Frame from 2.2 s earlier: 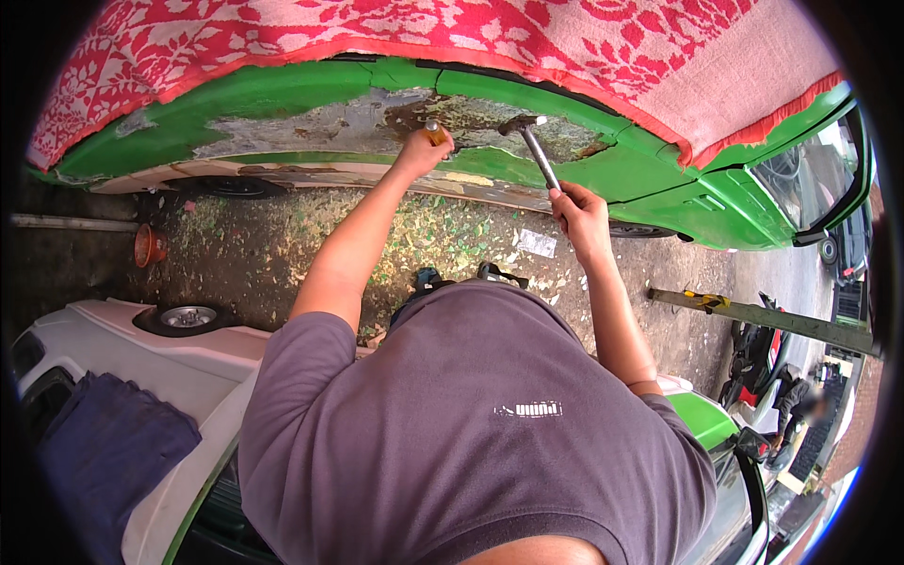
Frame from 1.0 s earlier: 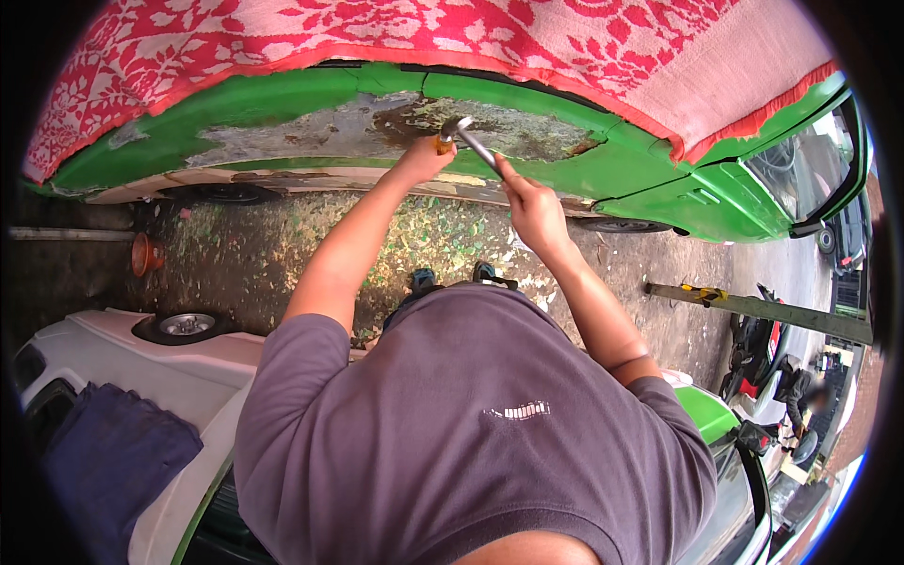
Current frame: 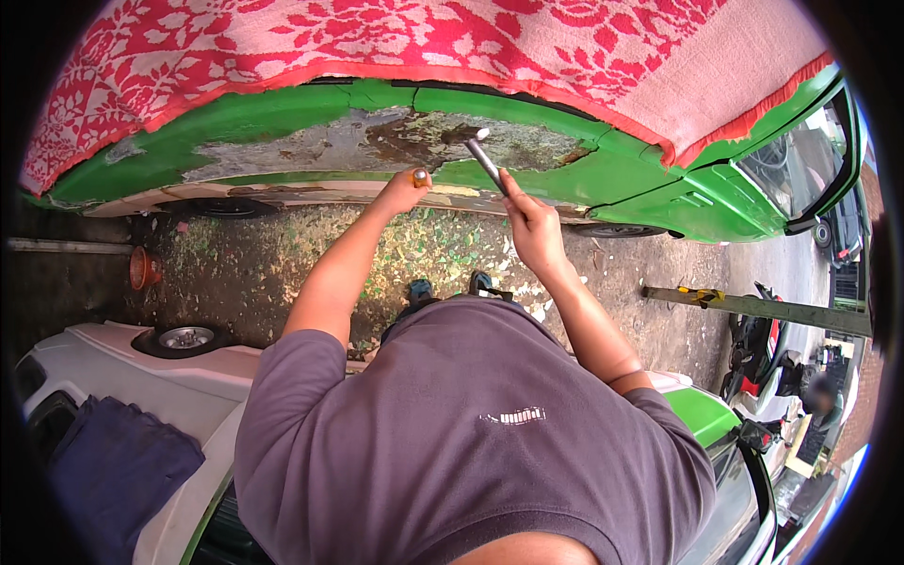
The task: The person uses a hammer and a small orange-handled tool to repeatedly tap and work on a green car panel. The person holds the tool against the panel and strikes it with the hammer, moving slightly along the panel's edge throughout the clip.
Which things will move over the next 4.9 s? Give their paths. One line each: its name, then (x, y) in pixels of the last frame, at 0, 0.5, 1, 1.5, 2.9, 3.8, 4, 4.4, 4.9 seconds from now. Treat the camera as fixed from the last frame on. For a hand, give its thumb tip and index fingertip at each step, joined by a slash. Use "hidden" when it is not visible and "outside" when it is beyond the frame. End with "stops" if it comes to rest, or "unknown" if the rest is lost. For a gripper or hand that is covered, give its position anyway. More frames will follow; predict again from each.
metal hammer: (486, 162) (503, 149) (510, 149) (501, 154) (518, 180) (530, 172) (531, 174) (531, 186) (522, 184)
orange-handled chisel: (420, 178) (412, 163) (416, 158) (436, 166) (458, 174) (472, 194) (462, 176) stops
left hand: (426, 190)/(427, 187) (425, 175)/(427, 172) (427, 170)/(430, 166) (443, 176)/(443, 172) (463, 177)/(456, 174) (470, 196)/(467, 189) (468, 180)/(462, 178) stops
right hand: (507, 205)/(502, 170) (520, 191)/(521, 159) (525, 196)/(527, 165) (517, 199)/(520, 168) (530, 219)/(535, 191) (545, 217)/(548, 189) (547, 219)/(550, 190) (534, 230)/(535, 199) (534, 224)/(535, 193)

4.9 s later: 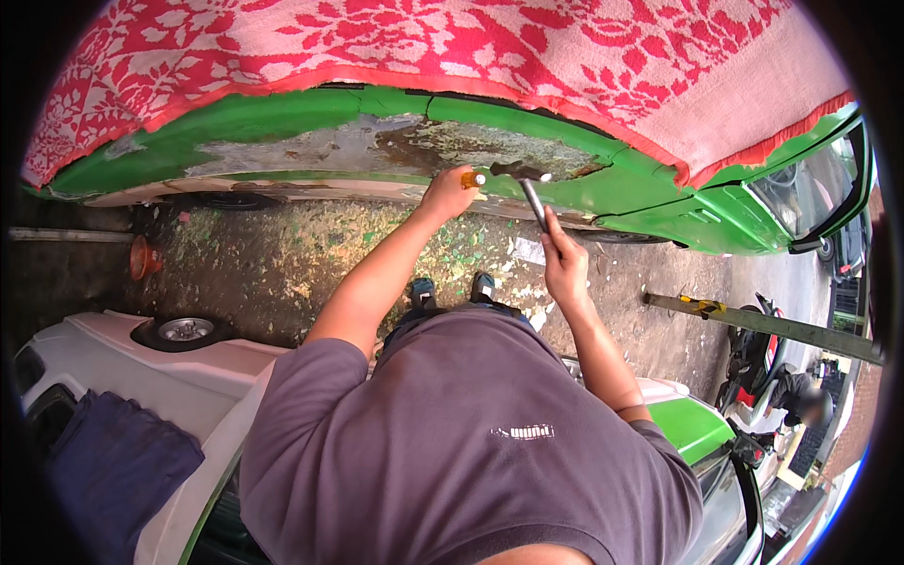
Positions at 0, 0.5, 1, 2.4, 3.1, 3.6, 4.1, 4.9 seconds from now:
metal hammer: (533, 198) (511, 208) (548, 198) (550, 181) (550, 209) (557, 204) (553, 202) (546, 193)
orange-handled chisel: (469, 179) (470, 183) (461, 203) (472, 210) (485, 191) (484, 191) (481, 188) (469, 183)
left hand: (476, 182)/(469, 182) (479, 186)/(471, 183) (464, 206)/(461, 198) (471, 211)/(471, 203) (481, 192)/(479, 189) (480, 193)/(479, 190) (479, 190)/(475, 189) (471, 184)/(467, 186)
right hand: (543, 239)/(546, 208) (526, 243)/(526, 214) (552, 241)/(560, 213) (564, 223)/(564, 197) (565, 246)/(563, 218) (566, 240)/(569, 212) (562, 240)/(564, 212) (553, 232)/(556, 203)

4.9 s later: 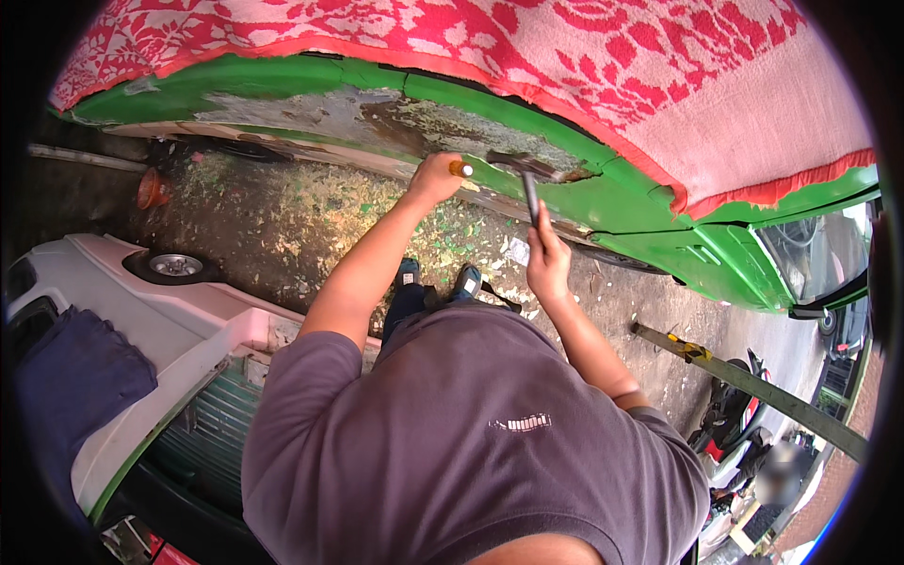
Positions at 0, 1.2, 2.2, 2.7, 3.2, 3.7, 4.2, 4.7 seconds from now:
metal hammer: (530, 191) (524, 183) (534, 177) (538, 187) (557, 191) (546, 194) (537, 199) (544, 200)
orange-handled chisel: (458, 168) (451, 165) (450, 166) (451, 166) (493, 186) (467, 184) (459, 200) (458, 196)
left hand: (460, 169)/(456, 171) (456, 167)/(454, 169) (455, 171)/(452, 173) (460, 169)/(453, 164) (486, 188)/(481, 175) (471, 190)/(466, 179) (458, 200)/(458, 190) (458, 197)/(457, 189)
right hand: (529, 233)/(538, 203) (526, 217)/(534, 189) (537, 216)/(547, 188) (542, 215)/(538, 223) (563, 220)/(555, 228) (549, 225)/(541, 236) (538, 234)/(530, 240) (547, 233)/(539, 239)

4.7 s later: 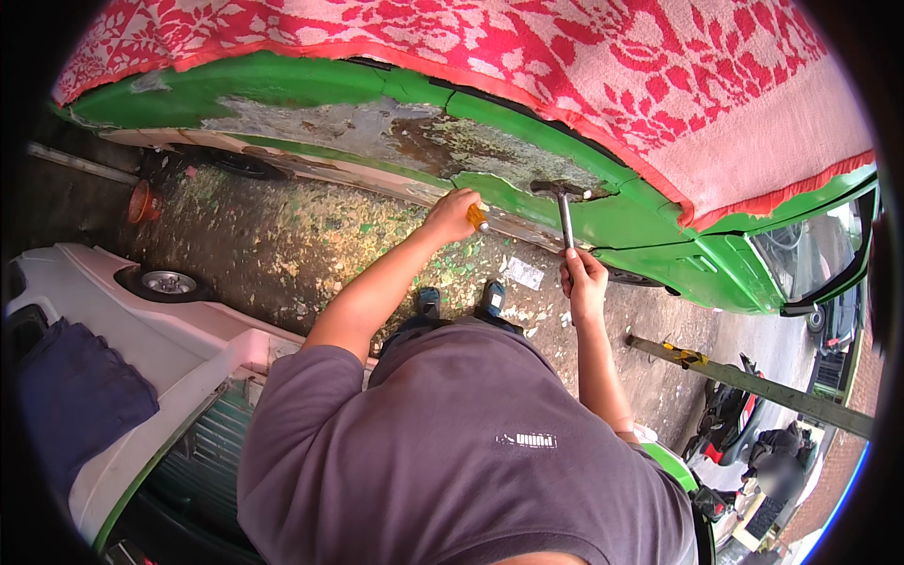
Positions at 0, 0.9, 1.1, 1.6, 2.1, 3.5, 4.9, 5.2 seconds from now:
metal hammer: (565, 218) (563, 208) (563, 210) (550, 209) (543, 214) (554, 236) (562, 215) (565, 220)
orange-handled chisel: (476, 215) (473, 216) (474, 217) (471, 217) (469, 221) (479, 195) (473, 218) (482, 224)
left hand: (476, 215)/(475, 208) (473, 216)/(474, 210) (473, 218)/(475, 211) (471, 218)/(472, 209) (470, 221)/(469, 213) (483, 198)/(477, 194) (476, 218)/(472, 209) (488, 224)/(484, 213)
right hand: (570, 249)/(560, 255) (578, 236)/(574, 248) (578, 237)/(574, 250) (563, 240)/(559, 252) (553, 248)/(546, 255) (550, 264)/(558, 241) (561, 253)/(571, 229) (560, 261)/(570, 237)

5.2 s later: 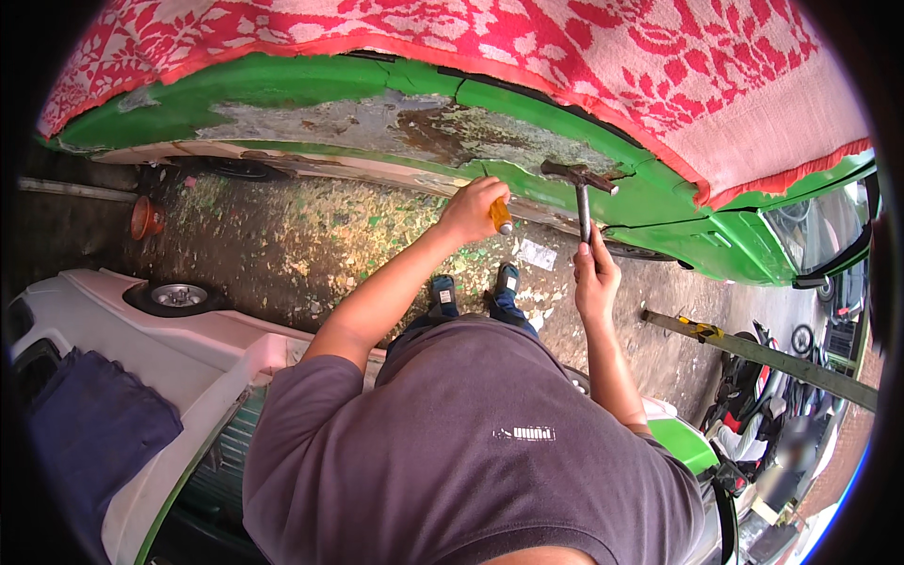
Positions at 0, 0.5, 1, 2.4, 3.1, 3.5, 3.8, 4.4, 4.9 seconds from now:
metal hammer: (582, 205) (590, 216) (597, 214) (599, 197) (558, 190) (574, 170) (624, 163) (610, 177) (588, 180)
orange-handled chisel: (499, 213) (503, 212) (500, 204) (485, 191) (495, 157) (513, 150) (486, 126) (468, 144) (458, 136)
left hand: (504, 213)/(499, 202) (509, 212)/(506, 200) (507, 208)/(505, 195) (499, 197)/(495, 185) (512, 163)/(503, 159) (512, 160)/(516, 140) (500, 145)/(496, 141) (482, 155)/(481, 153) (477, 149)/(476, 148)
right hand: (580, 247)/(588, 222) (582, 260)/(595, 234) (593, 256)/(604, 230) (601, 239)/(608, 213) (584, 233)/(586, 197) (598, 217)/(599, 180) (630, 215)/(635, 185) (620, 226)/(621, 195) (587, 237)/(598, 207)

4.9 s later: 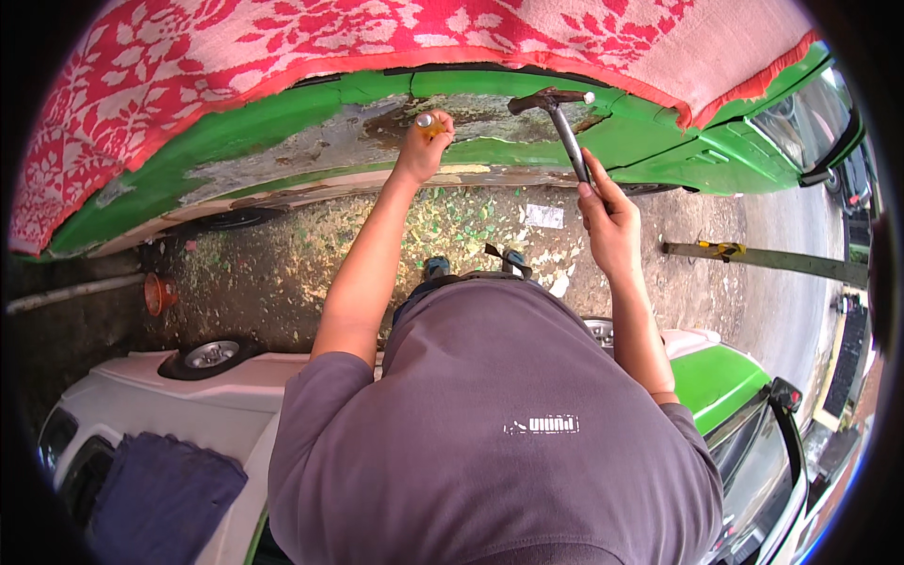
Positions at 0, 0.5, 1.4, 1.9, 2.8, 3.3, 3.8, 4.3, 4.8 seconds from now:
metal hammer: (565, 134) (551, 148) (561, 157) (548, 155) (466, 116) (502, 97) (487, 111) (518, 124) (519, 121)
orange-handled chisel: (428, 127) (435, 122) (440, 121) (435, 122) (452, 125) (452, 123) (450, 125) (431, 129) (442, 133)
left hand: (450, 134)/(448, 133) (454, 134)/(452, 132) (458, 134)/(458, 131) (455, 135)/(454, 132) (467, 138)/(467, 137) (468, 135)/(467, 135) (468, 135)/(466, 136) (454, 139)/(454, 140) (461, 142)/(459, 142)
right hand: (580, 191)/(582, 158) (550, 205)/(566, 171) (557, 208)/(560, 195) (547, 202)/(552, 190) (508, 171)/(497, 133) (528, 163)/(529, 114) (519, 173)/(514, 126) (542, 179)/(544, 140) (545, 171)/(547, 134)

